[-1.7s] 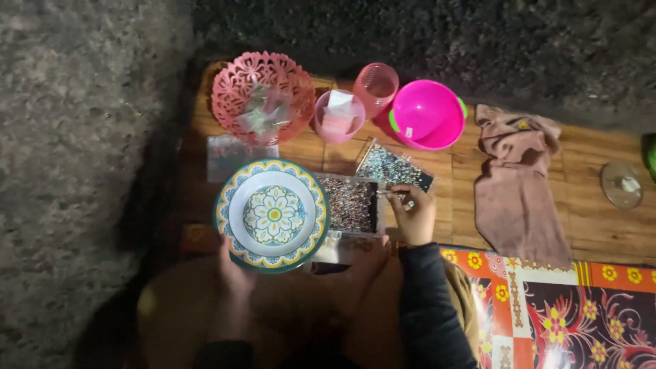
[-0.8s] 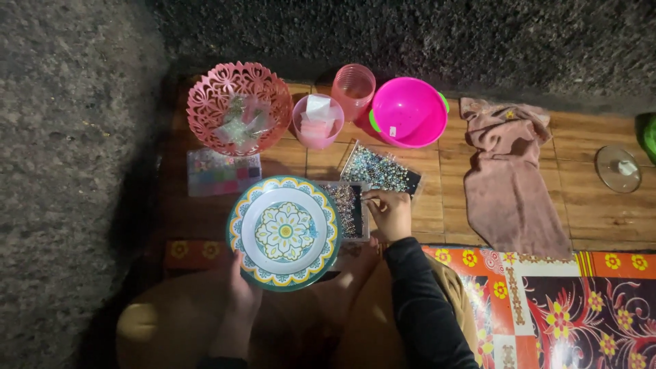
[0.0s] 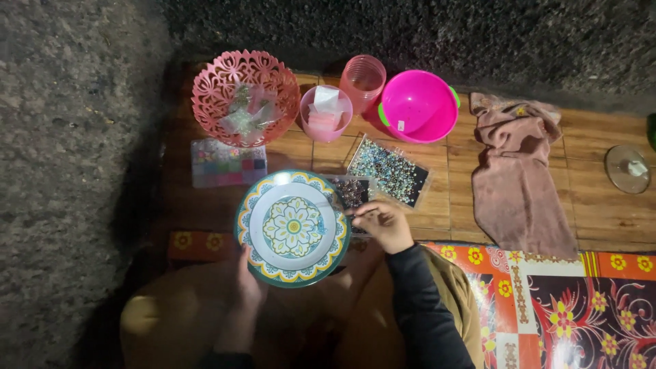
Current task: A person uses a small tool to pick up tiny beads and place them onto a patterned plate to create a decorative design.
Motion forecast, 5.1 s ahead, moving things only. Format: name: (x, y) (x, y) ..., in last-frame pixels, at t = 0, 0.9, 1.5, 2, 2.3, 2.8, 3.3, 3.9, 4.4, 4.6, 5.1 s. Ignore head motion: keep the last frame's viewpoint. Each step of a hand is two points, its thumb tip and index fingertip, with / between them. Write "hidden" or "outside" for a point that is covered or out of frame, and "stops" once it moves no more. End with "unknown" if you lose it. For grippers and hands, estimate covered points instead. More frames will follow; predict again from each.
thin metal tweezers: (352, 212) (375, 186) (373, 192) (369, 186) stops
right hand: (361, 220)/(361, 210) (373, 193)/(375, 187) (371, 200)/(378, 196) (367, 190)/(370, 187) (369, 190)/(372, 186) (373, 190)/(381, 185) (366, 190)/(372, 184) stops

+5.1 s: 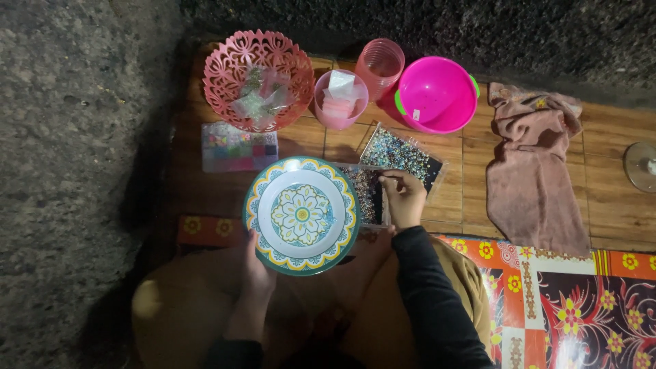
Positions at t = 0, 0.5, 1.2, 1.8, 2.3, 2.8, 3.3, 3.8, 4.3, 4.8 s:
thin metal tweezers: (384, 175) (379, 177) (390, 178) (378, 182) (378, 182) (374, 181) (372, 180) (372, 185) (371, 182) (365, 195)
left hand: (249, 225)/(266, 222) (248, 223)/(265, 218) (248, 226)/(265, 221) (235, 224)/(252, 218) (232, 225)/(252, 218) (234, 224)/(253, 219) (235, 224)/(253, 219) stops
right hand: (379, 179)/(384, 176) (373, 181)/(379, 175) (383, 180)/(390, 177) (372, 187)/(378, 181) (369, 187)/(375, 181) (368, 184)/(373, 179) (366, 184)/(371, 179) (368, 189)/(372, 183) (370, 186)/(372, 181) (361, 197)/(367, 189)

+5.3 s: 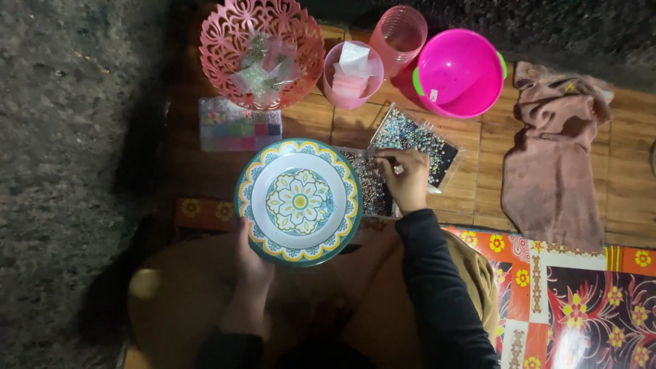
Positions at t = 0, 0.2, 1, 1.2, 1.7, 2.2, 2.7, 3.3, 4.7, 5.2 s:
thin metal tweezers: (379, 157) (378, 158) (381, 159) (381, 160) (382, 182) (379, 163) (377, 161) (399, 163) (382, 180) (377, 161)
right hand: (377, 159)/(378, 156) (376, 160)/(376, 158) (377, 160)/(379, 161) (377, 160)/(379, 161) (374, 188)/(381, 184) (376, 164)/(381, 162) (375, 162)/(378, 160) (389, 168)/(399, 162) (375, 181)/(384, 172) (374, 163)/(376, 160)

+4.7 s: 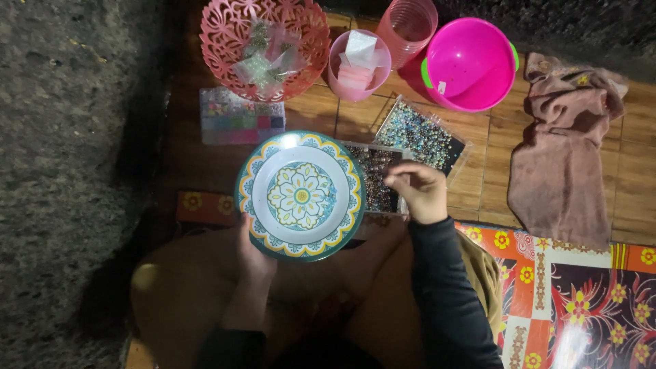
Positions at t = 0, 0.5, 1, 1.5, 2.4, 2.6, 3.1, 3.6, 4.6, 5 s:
thin metal tweezers: (387, 175) (382, 155) (391, 158) (395, 161) (393, 160) (394, 159) (394, 159) (389, 180) (386, 162) (384, 162)
left hand: (237, 203)/(259, 197) (237, 200)/(259, 194) (236, 205)/(259, 198) (239, 207)/(259, 202) (236, 205)/(259, 196) (236, 202)/(260, 194) (237, 204)/(260, 196) (242, 206)/(260, 203) (225, 206)/(245, 196) (228, 205)/(248, 196)
right hand: (381, 175)/(390, 167) (380, 157)/(381, 154) (386, 162)/(392, 158) (392, 165)/(395, 158) (389, 165)/(392, 160) (388, 163)/(391, 159) (389, 164)/(392, 158) (379, 183)/(385, 176) (384, 165)/(386, 158) (379, 166)/(382, 159)

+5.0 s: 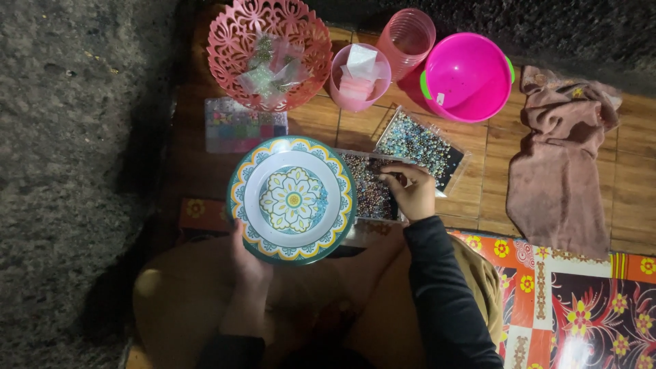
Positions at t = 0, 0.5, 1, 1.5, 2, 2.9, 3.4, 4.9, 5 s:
thin metal tweezers: (383, 172) (352, 196) (342, 198) (394, 194) (382, 185) (383, 184) (367, 199) (412, 194) (413, 201)
right hand: (379, 176)/(381, 170) (357, 199)/(357, 195) (347, 199)/(345, 199) (392, 196)/(393, 191) (384, 185)/(381, 184) (380, 187)/(381, 183) (367, 198)/(369, 197) (409, 198)/(414, 192) (408, 202)/(409, 199)

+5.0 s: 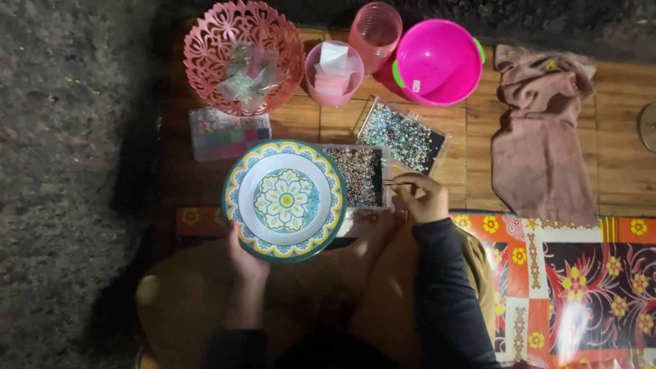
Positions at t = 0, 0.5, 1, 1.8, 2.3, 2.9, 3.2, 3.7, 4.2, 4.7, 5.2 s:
thin metal tweezers: (398, 182) (385, 186) (378, 195) (383, 188) (395, 183) (380, 190) (384, 187) (381, 189) (384, 184) stops
right hand: (393, 184)/(393, 181) (384, 190)/(382, 186) (376, 201)/(382, 192) (383, 188)/(383, 185) (389, 190)/(394, 181) (381, 191)/(381, 187) stops

